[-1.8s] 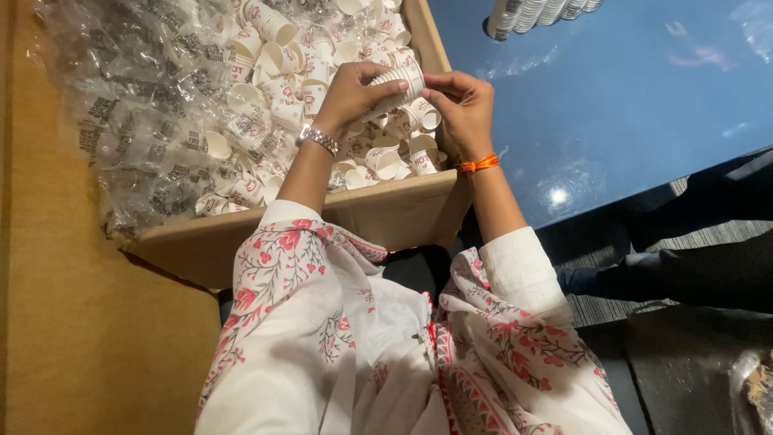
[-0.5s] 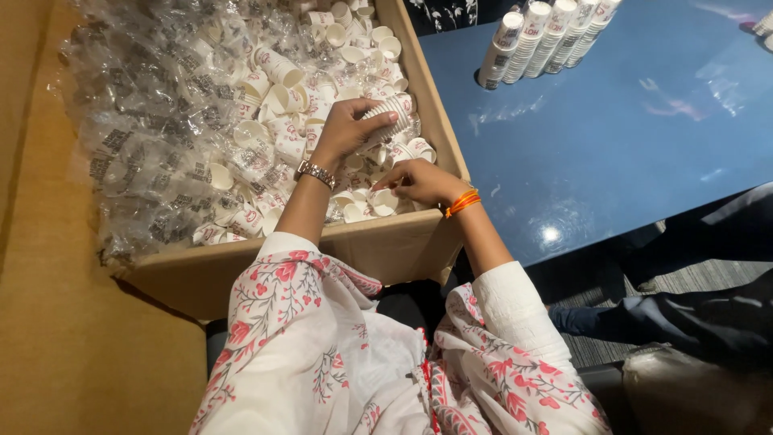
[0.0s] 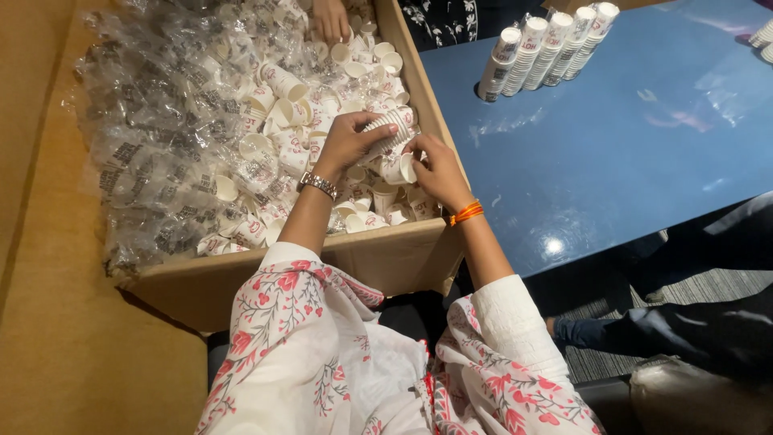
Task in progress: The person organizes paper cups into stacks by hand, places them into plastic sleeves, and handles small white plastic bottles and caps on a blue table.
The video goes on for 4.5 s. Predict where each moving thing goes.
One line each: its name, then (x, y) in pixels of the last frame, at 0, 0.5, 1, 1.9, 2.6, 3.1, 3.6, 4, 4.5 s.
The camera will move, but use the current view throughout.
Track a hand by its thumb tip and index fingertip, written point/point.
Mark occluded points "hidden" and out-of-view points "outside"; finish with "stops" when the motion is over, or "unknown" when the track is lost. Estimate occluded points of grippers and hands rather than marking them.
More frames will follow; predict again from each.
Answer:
stack of white paper cups: (384, 132) (388, 130) (397, 147) (382, 131) (390, 150) (367, 121) (392, 135) (396, 153) (395, 144)
white paper cup with red print: (409, 167) (436, 133) hidden hidden hidden hidden hidden hidden hidden
left hand: (392, 130)/(390, 126) (394, 130)/(392, 126) (404, 151)/(405, 144) (381, 117)/(384, 124) (400, 150)/(398, 137) (385, 126)/(368, 104) (409, 155)/(400, 113) (411, 171)/(413, 127) (406, 160)/(401, 126)
right hand: (413, 161)/(408, 153) (451, 133)/(449, 128) (422, 149)/(413, 141) (407, 174)/(402, 172) (417, 152)/(421, 140) (399, 220)/(400, 196) (439, 132)/(454, 118) (417, 144)/(411, 134) (432, 131)/(435, 142)

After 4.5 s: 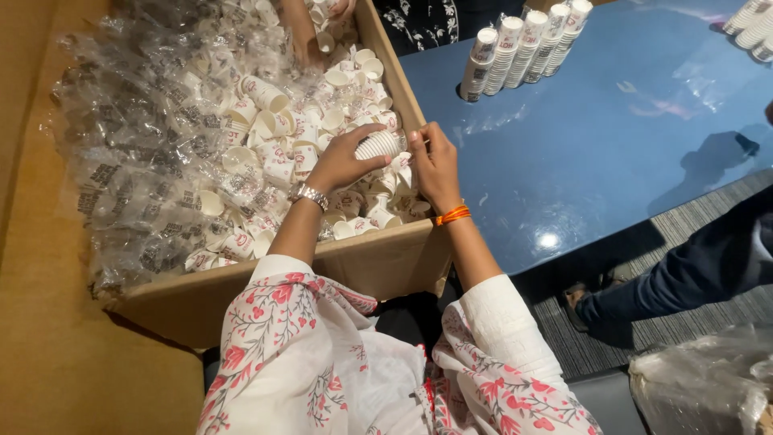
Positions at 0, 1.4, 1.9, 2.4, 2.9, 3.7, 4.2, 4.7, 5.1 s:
stack of white paper cups: (378, 146) (391, 154) (388, 156) (392, 158) (361, 118) (376, 133) (387, 148) (389, 147) (395, 148)
left hand: (390, 162)/(383, 128) (401, 174)/(405, 139) (402, 176)/(403, 139) (399, 176)/(412, 133) (372, 128)/(359, 97) (387, 149)/(380, 112) (395, 165)/(392, 113) (401, 166)/(398, 118) (396, 171)/(387, 118)
right hand: (413, 131)/(417, 141) (414, 127)/(422, 122) (409, 126)/(415, 122) (414, 129)/(418, 109) (398, 191)/(393, 171) (395, 166)/(402, 152) (425, 131)/(420, 134) (409, 140)/(405, 131) (387, 160)/(399, 121)

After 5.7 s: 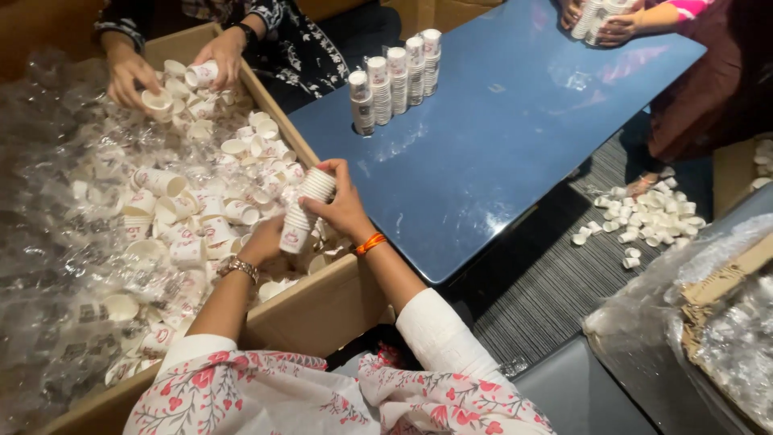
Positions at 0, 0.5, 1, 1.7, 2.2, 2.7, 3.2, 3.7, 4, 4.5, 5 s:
stack of white paper cups: (307, 208) (294, 229) (413, 199) (454, 196) (441, 201) (428, 206) (430, 207) (430, 205) (431, 204) (428, 192) (431, 206)
white paper cup with red print: hidden hidden hidden hidden hidden hidden hidden hidden (317, 201) (416, 156) (420, 174)
left hand: (298, 229)/(296, 218) (304, 254)/(307, 238) (329, 222)/(326, 181) (447, 209)/(448, 176) (452, 188)/(447, 173) (315, 174)/(309, 174) (332, 242)/(331, 226) (349, 249)/(340, 230) (333, 207)/(320, 197) (441, 161)/(403, 139) (430, 169)/(409, 152)
right hand: (302, 200)/(322, 167) (291, 263)/(281, 207) (395, 210)/(428, 163) (455, 196)/(453, 196) (434, 214)/(446, 192) (411, 229)/(437, 193) (415, 228)/(435, 205) (415, 226)/(435, 202) (416, 226)/(436, 204) (415, 232)/(436, 202) (417, 232)/(432, 208)

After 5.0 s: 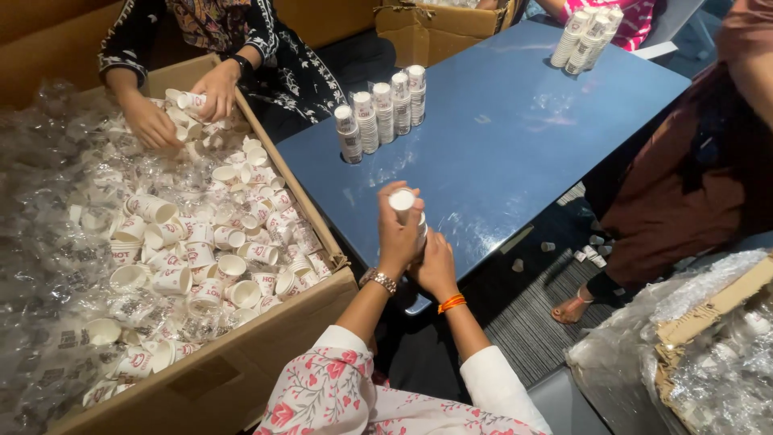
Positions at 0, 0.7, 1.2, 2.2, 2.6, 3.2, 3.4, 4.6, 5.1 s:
stack of white paper cups: (415, 232) (411, 238) (413, 235) (421, 229) (410, 212) stops
left hand: (412, 199)/(391, 182) (309, 291)/(307, 274) (303, 176)/(301, 162) (405, 275)/(394, 251) (342, 256)/(342, 235) (342, 287)/(312, 278) (329, 290)/(308, 276) (313, 280)/(294, 268) (317, 280)/(297, 268)
right hand: (404, 257)/(418, 233) (401, 258)/(418, 233) (403, 256)/(420, 231) (409, 260)/(434, 230) (409, 270)/(429, 245) (417, 275)/(431, 248) (420, 271)/(426, 244) stops

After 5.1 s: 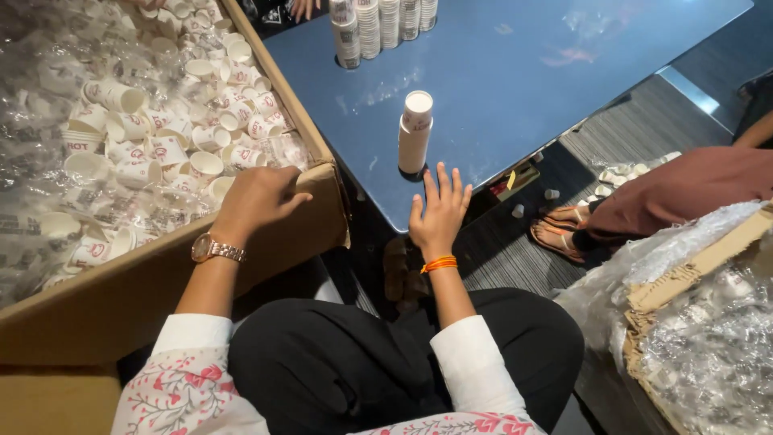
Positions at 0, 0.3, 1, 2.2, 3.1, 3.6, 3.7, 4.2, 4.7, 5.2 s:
clear plastic sleeve: hidden hidden hidden hidden hidden hidden hidden (652, 328) (436, 260) (406, 235)
left hand: (310, 200)/(289, 186) (354, 304)/(357, 289) (229, 310)/(228, 315) (366, 350)/(372, 343) (410, 386)/(422, 372) (531, 239)/(546, 221) (566, 265)/(578, 251) (537, 261)/(549, 241) (430, 214)/(429, 213) (402, 155)/(388, 167)
right hand: (415, 199)/(426, 172) (416, 202)/(429, 177) (414, 217)/(422, 191) (396, 384)/(397, 368) (472, 242)/(467, 236) (648, 333)/(654, 323) (665, 354)/(661, 343) (657, 303)/(656, 291) (456, 215)/(455, 196) (431, 178)/(431, 166)

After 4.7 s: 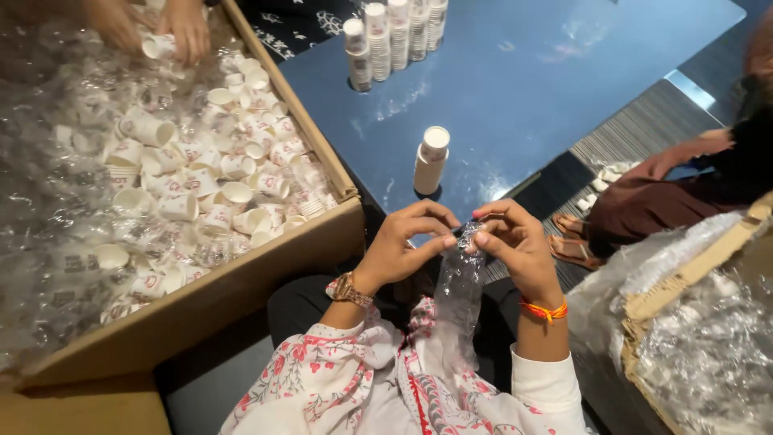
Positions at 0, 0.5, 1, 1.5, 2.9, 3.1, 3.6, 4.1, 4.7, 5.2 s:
stack of white paper cups: (430, 161) (430, 161) (430, 161) (430, 161) (430, 161) (430, 161) (413, 164) (427, 259) (453, 268) (419, 262)
clear plastic sleeve: (459, 284) (423, 254) (415, 253) (446, 242) (460, 167) (428, 138) (417, 161) (427, 257) (449, 251) (421, 251)
left hand: (451, 241)/(448, 238) (415, 176)/(400, 188) (390, 188)/(371, 198) (400, 199)/(378, 219) (405, 125)/(405, 144) (397, 149)/(393, 167) (397, 171)/(387, 177) (415, 175)/(409, 187) (468, 226)/(449, 223) (413, 195)/(406, 208)
right hand: (475, 238)/(472, 218) (445, 197)/(443, 184) (453, 357)/(452, 356) (383, 418)/(365, 416) (443, 149)/(438, 143) (430, 160)/(430, 159) (425, 182)/(429, 175) (444, 194)/(438, 193) (467, 208)/(465, 202) (409, 251)/(423, 211)

